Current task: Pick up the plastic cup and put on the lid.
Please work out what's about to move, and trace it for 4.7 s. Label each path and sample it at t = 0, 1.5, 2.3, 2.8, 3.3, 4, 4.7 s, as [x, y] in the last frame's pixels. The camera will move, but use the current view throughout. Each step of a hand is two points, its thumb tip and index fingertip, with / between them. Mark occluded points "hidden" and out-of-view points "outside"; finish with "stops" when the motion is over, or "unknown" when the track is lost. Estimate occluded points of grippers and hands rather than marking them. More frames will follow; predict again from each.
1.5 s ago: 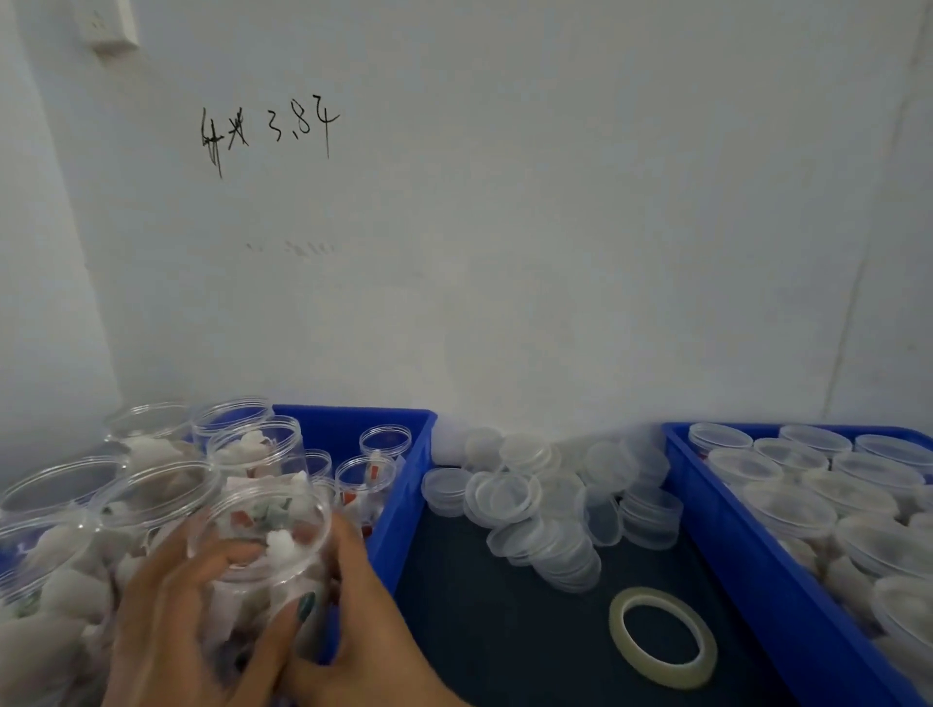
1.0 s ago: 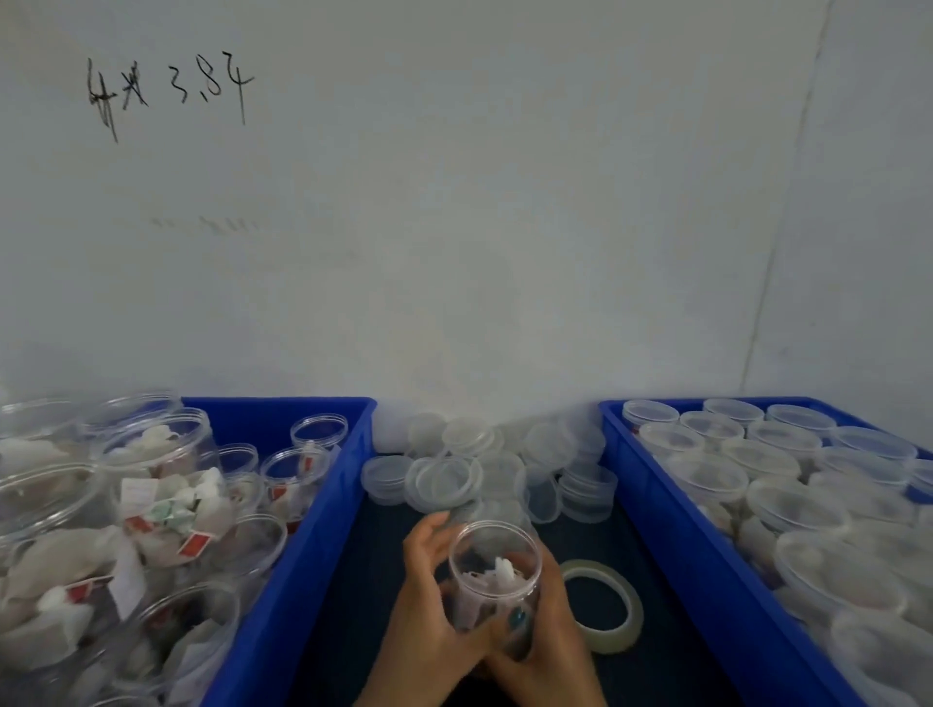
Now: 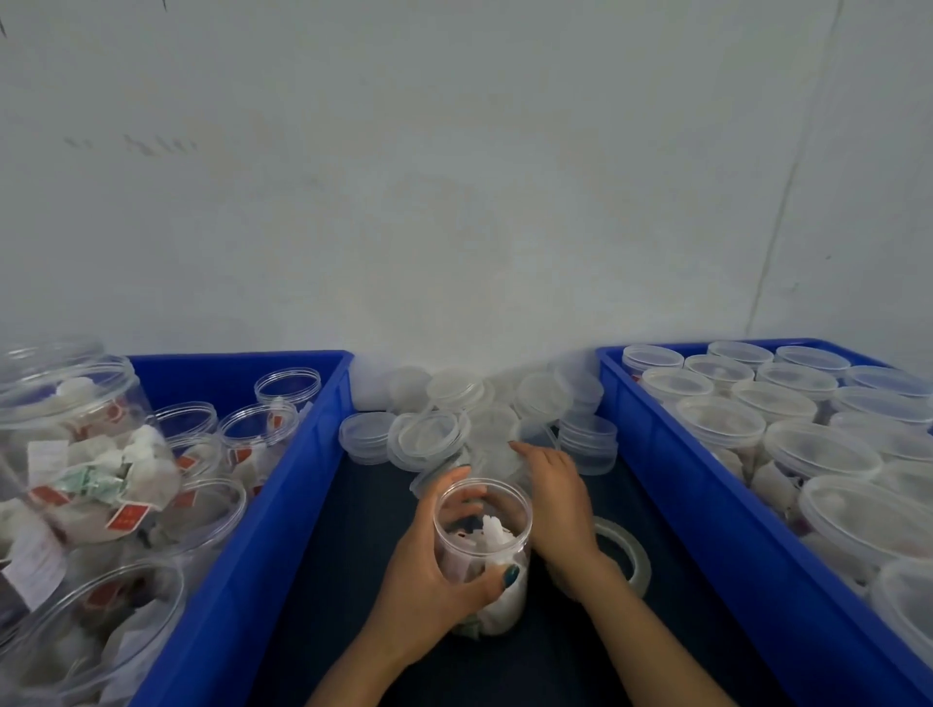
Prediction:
clear plastic cup of tea bags: [484, 561] [485, 559] [484, 586] [482, 614] [493, 551] [477, 557] [472, 566]
translucent round plastic lid: hidden [465, 523] [463, 505] [459, 513] [459, 516] [450, 547] [443, 546]
left hand: [516, 570]/[469, 470] [507, 559]/[472, 480] [461, 550]/[456, 457] [466, 538]/[455, 457] [487, 520]/[475, 467] [423, 503]/[434, 496] [466, 542]/[441, 488]
right hand: [485, 493]/[514, 437] [444, 584]/[477, 476] [440, 581]/[462, 505] [455, 573]/[441, 528] [436, 591]/[479, 469] [441, 600]/[467, 501] [431, 608]/[466, 500]

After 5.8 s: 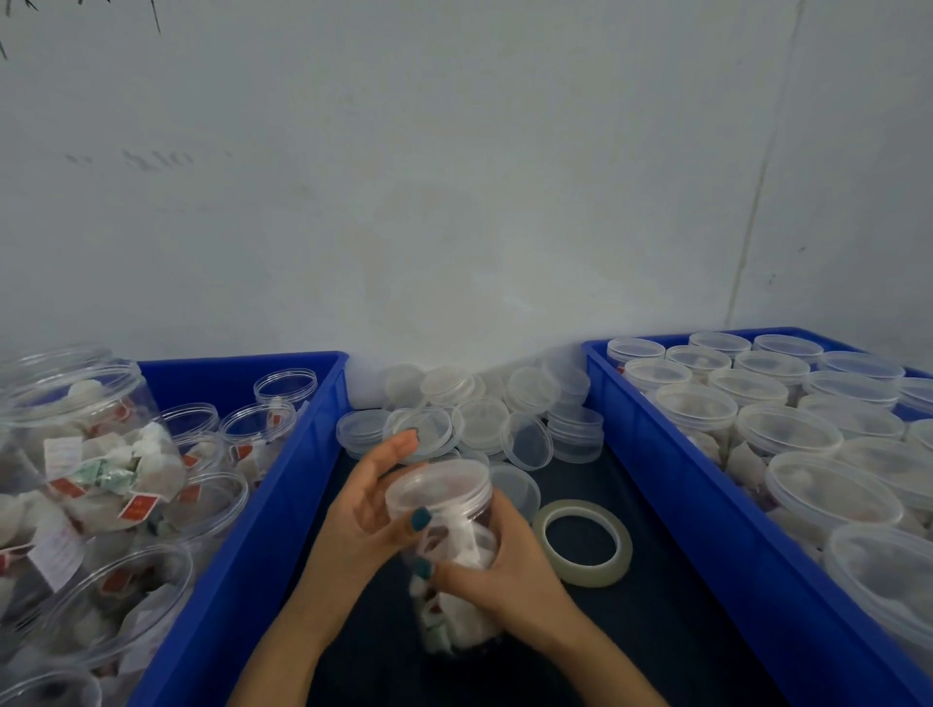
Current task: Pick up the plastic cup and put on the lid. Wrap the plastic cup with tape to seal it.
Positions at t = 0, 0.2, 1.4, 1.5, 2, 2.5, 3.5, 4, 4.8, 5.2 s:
clear plastic cup of tea bags: [452, 568] [474, 540] [450, 570] [462, 560] [469, 553] [469, 553] [469, 553] [469, 553] [469, 553] [465, 544]
translucent round plastic lid: [439, 490] [459, 483] [447, 507] [460, 497] [462, 492] stops
roll of clear tape: [582, 542] [582, 542] [576, 543] [577, 544] [553, 510] [554, 486] [559, 481] [569, 483] [569, 472] [562, 473]
left hand: [444, 522]/[420, 440] [458, 509]/[439, 452] [495, 533]/[458, 465] [503, 515]/[470, 461] [480, 502]/[475, 446] [515, 521]/[512, 476] [517, 527]/[505, 519] [465, 560]/[452, 564] [428, 531]/[399, 517] [470, 524]/[448, 466]
right hand: [411, 574]/[435, 487] [421, 558]/[471, 468] [555, 595]/[560, 538] [563, 591]/[567, 553] [578, 503]/[556, 506] [549, 525]/[530, 495] [542, 535]/[531, 501] [540, 529]/[557, 528] [529, 497]/[556, 502] [521, 501]/[549, 500]

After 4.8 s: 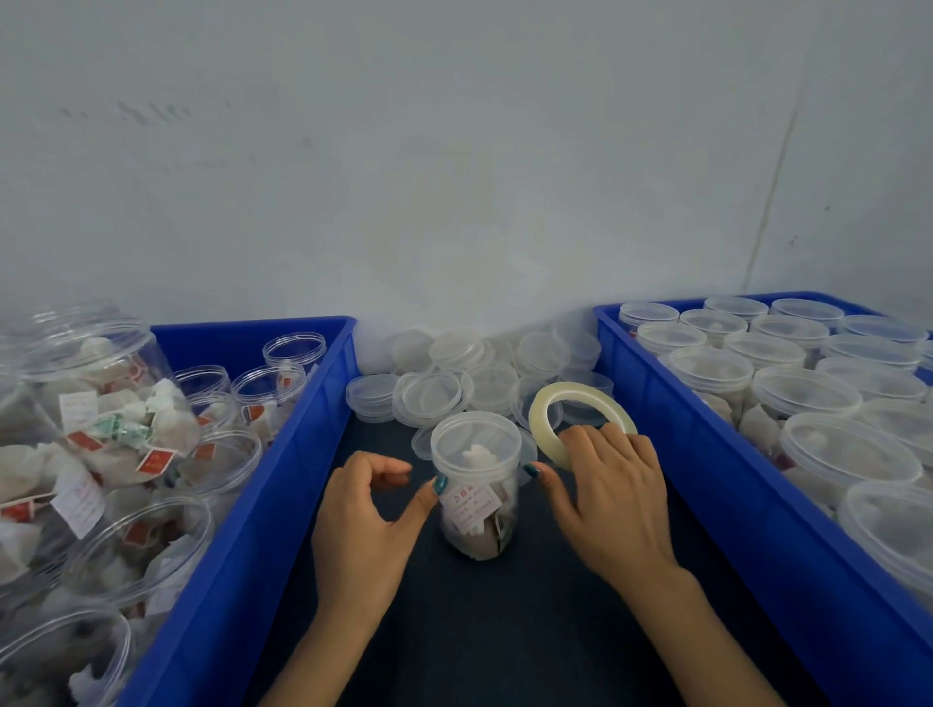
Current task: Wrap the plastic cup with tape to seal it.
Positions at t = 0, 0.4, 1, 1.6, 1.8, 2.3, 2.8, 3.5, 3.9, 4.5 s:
clear plastic cup of tea bags: [477, 499] [479, 495] [488, 502] [487, 515] [490, 519] [479, 514] [485, 518] [486, 511] [495, 509] [500, 516]
translucent round plastic lid: [477, 443] [478, 442] [491, 434] [495, 452] [496, 459] [486, 454] [489, 463] [491, 452] [498, 457] [509, 454]
roll of clear tape: [582, 429] [575, 431] [566, 430] [582, 425] [572, 430] [568, 435] [571, 435] [572, 442] stops
left hand: [440, 487]/[411, 473] [482, 481]/[458, 425] [559, 464]/[495, 385] [517, 503]/[512, 420] [514, 509]/[514, 412] [522, 497]/[510, 403] [495, 521]/[516, 433] [523, 494]/[493, 416] [503, 510]/[515, 407] [566, 505]/[540, 444]
right hand: [541, 455]/[567, 461] [532, 458]/[559, 459] [537, 472]/[548, 466] [553, 454]/[581, 470] [545, 471]/[565, 471] [561, 475]/[555, 474] [529, 476]/[569, 484] [562, 479]/[558, 474] [544, 479]/[563, 484] [550, 484]/[546, 477]

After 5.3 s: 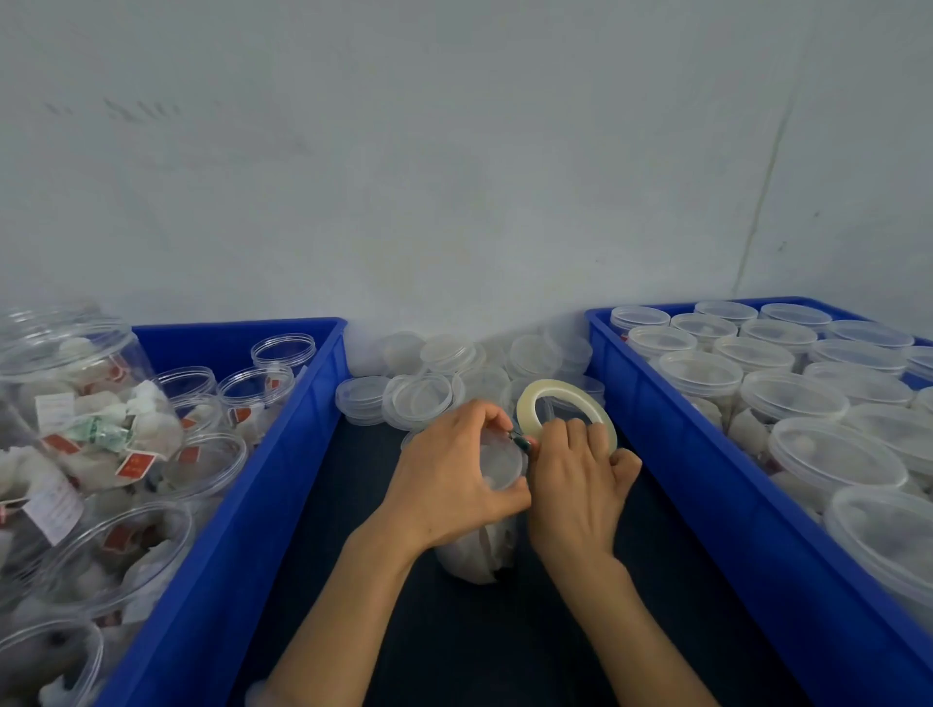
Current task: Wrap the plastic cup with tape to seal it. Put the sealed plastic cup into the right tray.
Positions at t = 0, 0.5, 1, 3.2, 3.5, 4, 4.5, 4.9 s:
clear plastic cup of tea bags: [478, 532] [495, 566] [476, 537] [776, 324] stops
translucent round plastic lid: [493, 459] [506, 483] [498, 456] hidden [807, 263] stops
roll of clear tape: [564, 421] [592, 425] [575, 495] [517, 486] stops
clear plastic cup of tea bags: [95, 410] [95, 410] [95, 410] [95, 410] [95, 410] [97, 396] [328, 351] [491, 526]
left hand: [528, 485]/[513, 427] [534, 513]/[518, 443] [538, 479]/[521, 471] [296, 448]/[271, 412] [232, 441]/[205, 372] [131, 392]/[95, 351] [337, 362]/[339, 334] [508, 510]/[506, 473]
right hand: [536, 452]/[538, 446] [560, 426]/[567, 428] [540, 508]/[535, 501] [639, 355]/[677, 303] [446, 539]/[417, 513] [448, 542]/[420, 522] [487, 518]/[464, 486] [526, 481]/[524, 447]

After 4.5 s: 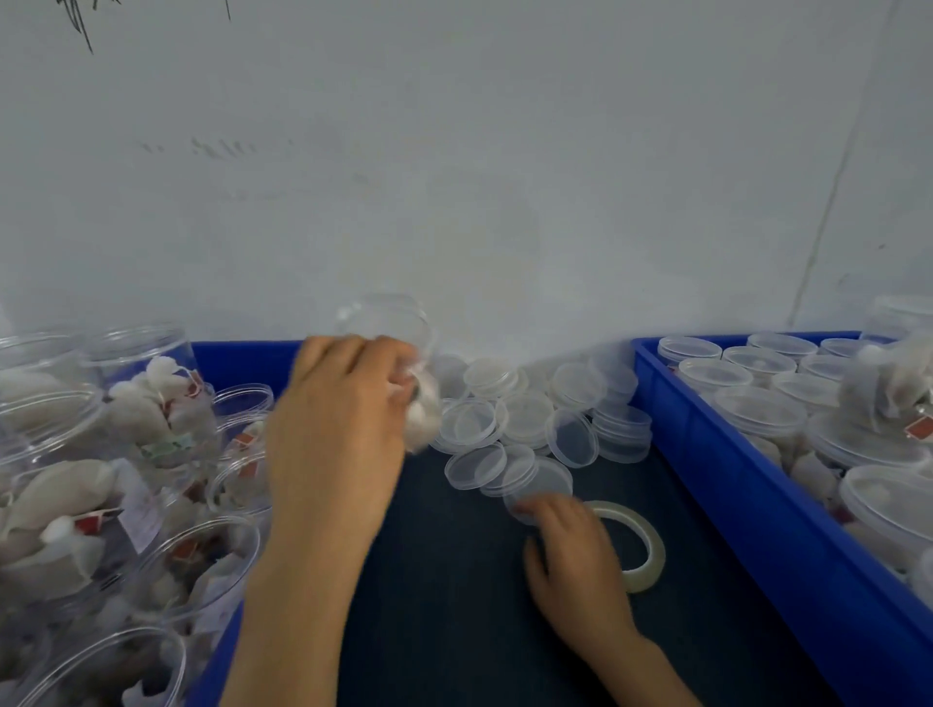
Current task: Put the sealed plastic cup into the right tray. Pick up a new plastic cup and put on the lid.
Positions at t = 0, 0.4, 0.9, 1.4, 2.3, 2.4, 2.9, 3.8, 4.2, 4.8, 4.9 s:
clear plastic cup of tea bags: [391, 379] [543, 562] [546, 565] [546, 565] [556, 574] [559, 573] [536, 568] [526, 577] [525, 572] [560, 603] [573, 605]
translucent round plastic lid: [475, 465] [475, 465] [481, 462] [465, 483] [561, 497] [561, 494] [547, 496] [523, 490] [529, 503] [535, 494] [537, 494]
left hand: [405, 392]/[406, 365] [567, 548]/[563, 509] [507, 469]/[449, 447] [474, 526]/[488, 417] [616, 498]/[578, 458] [611, 487]/[556, 453] [577, 515]/[593, 461] [563, 485]/[506, 447] [557, 527]/[573, 467] [551, 479]/[568, 471] [546, 487]/[582, 472]
right hand: [535, 552]/[512, 516] [574, 515]/[572, 480] [563, 516]/[561, 495] [579, 497]/[534, 487] [533, 596]/[530, 529] [532, 593]/[530, 524] [527, 588]/[523, 512] [489, 594]/[501, 515] [502, 587]/[507, 497] [551, 491]/[496, 492] [553, 488]/[493, 495]

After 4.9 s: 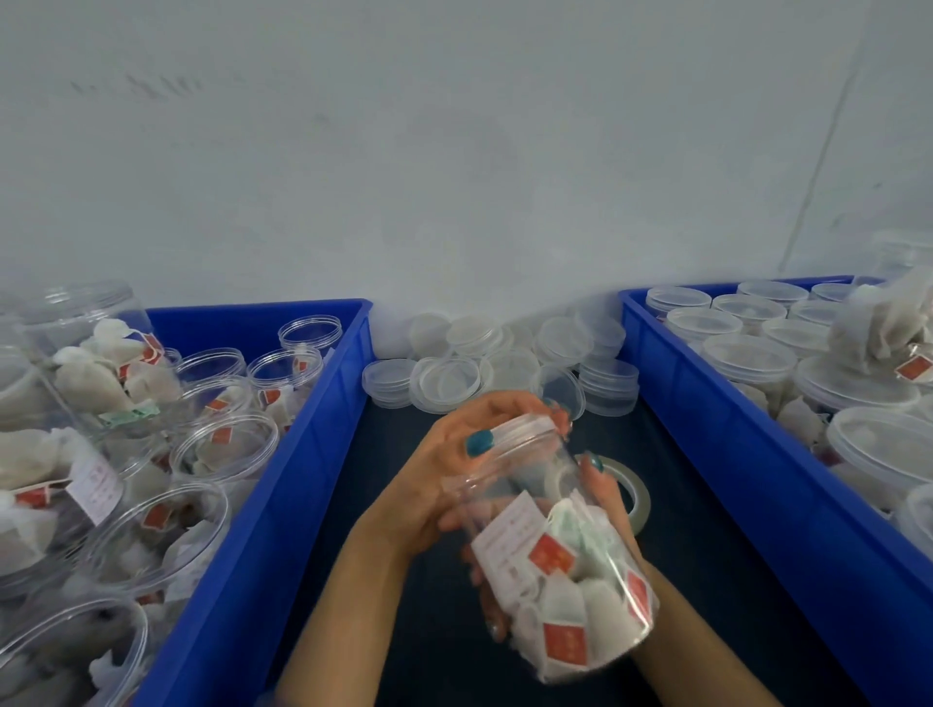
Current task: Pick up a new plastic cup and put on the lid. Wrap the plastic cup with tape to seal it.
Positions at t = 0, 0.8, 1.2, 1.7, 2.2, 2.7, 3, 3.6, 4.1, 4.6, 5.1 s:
roll of clear tape: [605, 496] [605, 496] [593, 499] [587, 450] [571, 410] [573, 409] [561, 416] [569, 413] [617, 417] [602, 428] [592, 429]
clear plastic cup of tea bags: [551, 557] [495, 578] [495, 512] [497, 505] stops
translucent round plastic lid: [506, 442] [480, 476] [493, 442] stops
left hand: [525, 439]/[564, 422] [503, 467]/[519, 433] [535, 467]/[518, 428] [510, 435]/[514, 396] [542, 460]/[534, 390] [533, 447]/[536, 413] [509, 429]/[498, 417] [535, 445]/[516, 440] [469, 487]/[449, 499] [446, 501]/[433, 508] [500, 498]/[455, 415]
right hand: [533, 439]/[471, 449] [484, 541]/[454, 512] [576, 530]/[581, 481] [602, 429]/[591, 442] [563, 451]/[549, 415] [554, 450]/[549, 428] [533, 465]/[530, 437] [545, 461]/[539, 434] [587, 453]/[608, 456] [559, 457]/[591, 459] [553, 456]/[579, 453]

